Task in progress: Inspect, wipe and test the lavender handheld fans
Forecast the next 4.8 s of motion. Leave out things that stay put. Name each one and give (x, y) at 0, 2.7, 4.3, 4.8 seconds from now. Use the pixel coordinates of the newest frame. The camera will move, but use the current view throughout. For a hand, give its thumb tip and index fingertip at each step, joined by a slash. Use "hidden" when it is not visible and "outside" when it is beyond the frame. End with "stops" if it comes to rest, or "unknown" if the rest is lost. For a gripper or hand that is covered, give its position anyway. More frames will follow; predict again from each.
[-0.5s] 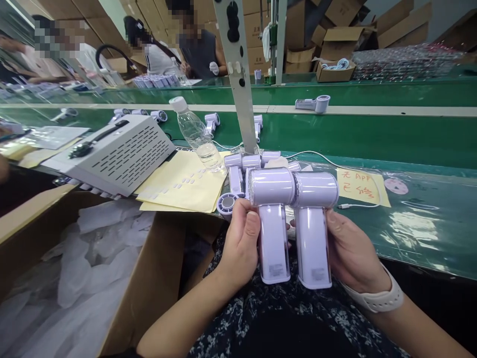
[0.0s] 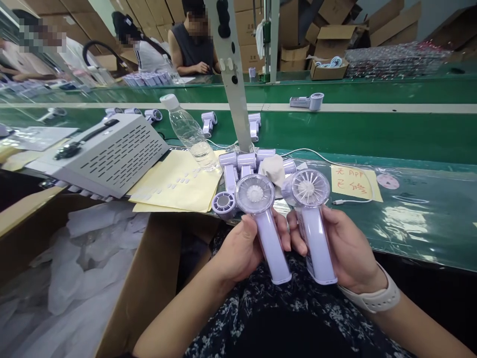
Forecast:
lavender handheld fan: (265, 224) (236, 217) (202, 201) (224, 205)
lavender handheld fan: (315, 221) (387, 186) outside hidden
lavender handheld fan: (255, 125) (255, 125) (255, 125) (275, 126)
left hand: (247, 211)/(283, 223) (223, 188)/(219, 151) (209, 197)/(184, 185) (200, 190)/(235, 191)
right hand: (314, 200)/(300, 221) (367, 189)/(358, 154) (313, 146)/(315, 135) (285, 164)/(275, 163)

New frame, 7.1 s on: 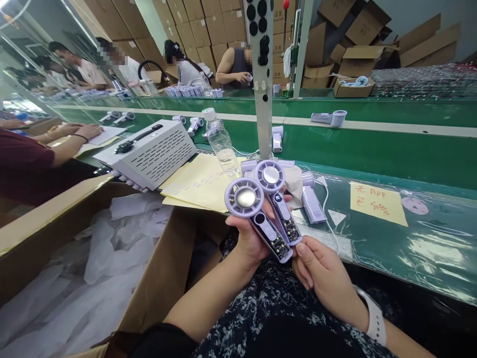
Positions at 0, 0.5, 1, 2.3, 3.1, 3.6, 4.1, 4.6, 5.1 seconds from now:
lavender handheld fan: (257, 217) (248, 202) (264, 229) (269, 212) (275, 217) (273, 214) (287, 223) (283, 223) (292, 220)
lavender handheld fan: (278, 199) (263, 188) (327, 226) (316, 215) (320, 219) (324, 218) (326, 228) (324, 229) (339, 225)
left hand: (228, 217)/(274, 221) (229, 197)/(259, 201) (279, 221)/(287, 194) (284, 231)/(280, 209) (285, 231)/(282, 220) (285, 227)/(281, 217) (278, 217)/(281, 216) (282, 222)/(294, 225) (292, 231)/(291, 211)
right hand: (299, 239)/(299, 264) (320, 233)/(319, 243) (320, 248)/(300, 227) (314, 232)/(304, 215) (317, 228)/(304, 220) (321, 226)/(310, 224) (334, 218)/(313, 218) (329, 218)/(310, 221) (351, 217)/(331, 216)

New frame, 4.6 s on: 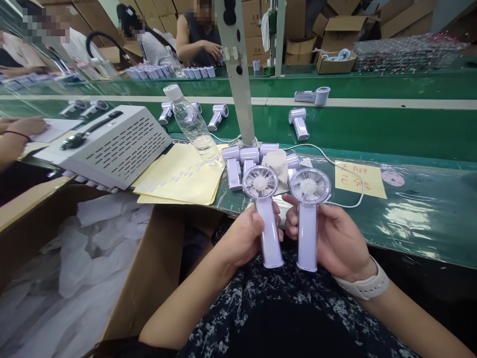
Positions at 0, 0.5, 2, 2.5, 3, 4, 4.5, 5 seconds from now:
lavender handheld fan: (265, 212) (276, 207) (264, 256) (222, 206) (201, 216) (255, 234) (260, 226) (282, 206)
lavender handheld fan: (309, 213) (323, 207) (344, 252) hidden hidden (302, 237) (299, 214) (306, 250)
left hand: (263, 211)/(279, 211) (275, 219)/(275, 197) (272, 260)/(256, 226) (229, 194)/(203, 165) (230, 263)/(173, 166) (268, 225)/(245, 183) (252, 186)/(259, 181) (306, 225)/(274, 170)
right hand: (313, 200)/(294, 205) (334, 197)/(315, 199) (321, 259)/(323, 207) unknown

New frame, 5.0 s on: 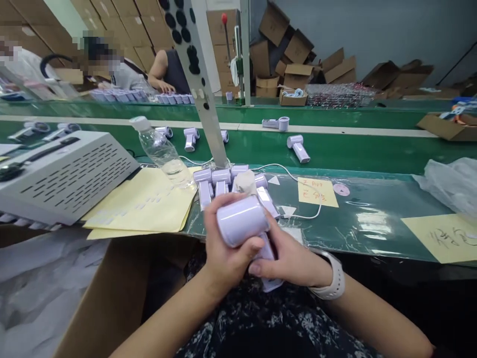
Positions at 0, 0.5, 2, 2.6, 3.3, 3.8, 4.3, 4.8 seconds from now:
lavender handheld fan: (244, 227) (409, 189) hidden hidden hidden hidden hidden hidden
lavender handheld fan: (268, 266) (447, 202) hidden hidden hidden hidden hidden hidden
lavender handheld fan: (265, 197) (264, 193) (146, 202) (202, 203) (193, 209) (206, 215) (230, 232) (219, 217)
lavender handheld fan: (298, 148) (298, 148) (178, 187) (230, 187) (220, 193) (227, 195) (258, 202) (270, 208)
left hand: (261, 243)/(234, 195) (284, 221)/(278, 208) (98, 210)/(168, 204) (167, 198)/(220, 204) (161, 204)/(213, 209) (175, 222)/(226, 212) (227, 237)/(231, 211) (236, 237)/(233, 213)
right hand: (254, 270)/(253, 197) (379, 175)/(388, 169) (280, 218)/(282, 220) (239, 242)/(245, 261) (246, 241)/(249, 258) (249, 231)/(251, 249) (253, 236)/(246, 210) (267, 223)/(257, 220)

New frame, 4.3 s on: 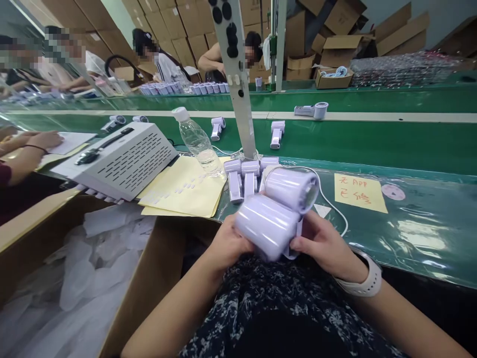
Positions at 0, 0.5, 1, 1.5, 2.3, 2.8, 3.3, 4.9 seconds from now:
lavender handheld fan: (265, 227) (253, 209) (253, 209) (256, 210) (258, 211) (269, 215) (278, 220) (286, 214)
lavender handheld fan: (292, 197) (305, 205) (301, 204) (302, 209) (305, 210) (310, 217) (312, 220) (332, 213)
left hand: (261, 231)/(263, 204) (270, 232)/(265, 206) (271, 229)/(266, 205) (268, 220)/(265, 208) (271, 223)/(267, 211) (262, 214)/(265, 206) (279, 229)/(276, 210) (285, 237)/(280, 213)
right hand: (288, 233)/(279, 204) (304, 222)/(291, 216) (298, 221)/(290, 210) (300, 218)/(293, 213) (303, 215)/(294, 212) (316, 202)/(295, 206) (319, 205)/(306, 206) (319, 228)/(314, 204)

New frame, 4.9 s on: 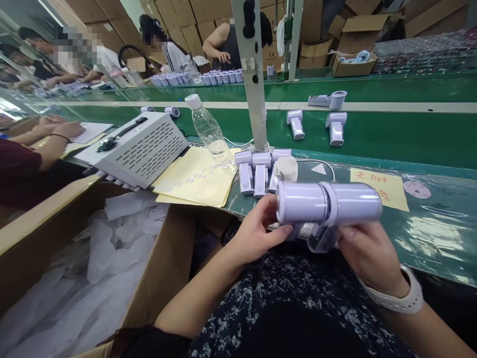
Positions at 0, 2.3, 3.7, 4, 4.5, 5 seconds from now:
lavender handheld fan: (300, 207) (222, 222) hidden hidden hidden hidden
lavender handheld fan: (347, 209) (463, 236) hidden hidden hidden hidden
lavender handheld fan: (296, 123) (296, 123) (331, 123) (306, 143) (253, 213) (259, 237)
lavender handheld fan: (336, 127) (336, 127) (362, 112) (339, 112) (249, 204) (209, 217)
left hand: (298, 229)/(293, 205) (203, 214)/(202, 158) (263, 236)/(267, 230) (264, 207)/(270, 203) (233, 203)/(263, 206) (252, 225)/(269, 224)
right hand: (335, 222)/(330, 198) outside/(458, 143) (330, 135)/(337, 131) (316, 165)/(321, 149) (273, 262)/(265, 220) (249, 214)/(248, 189)

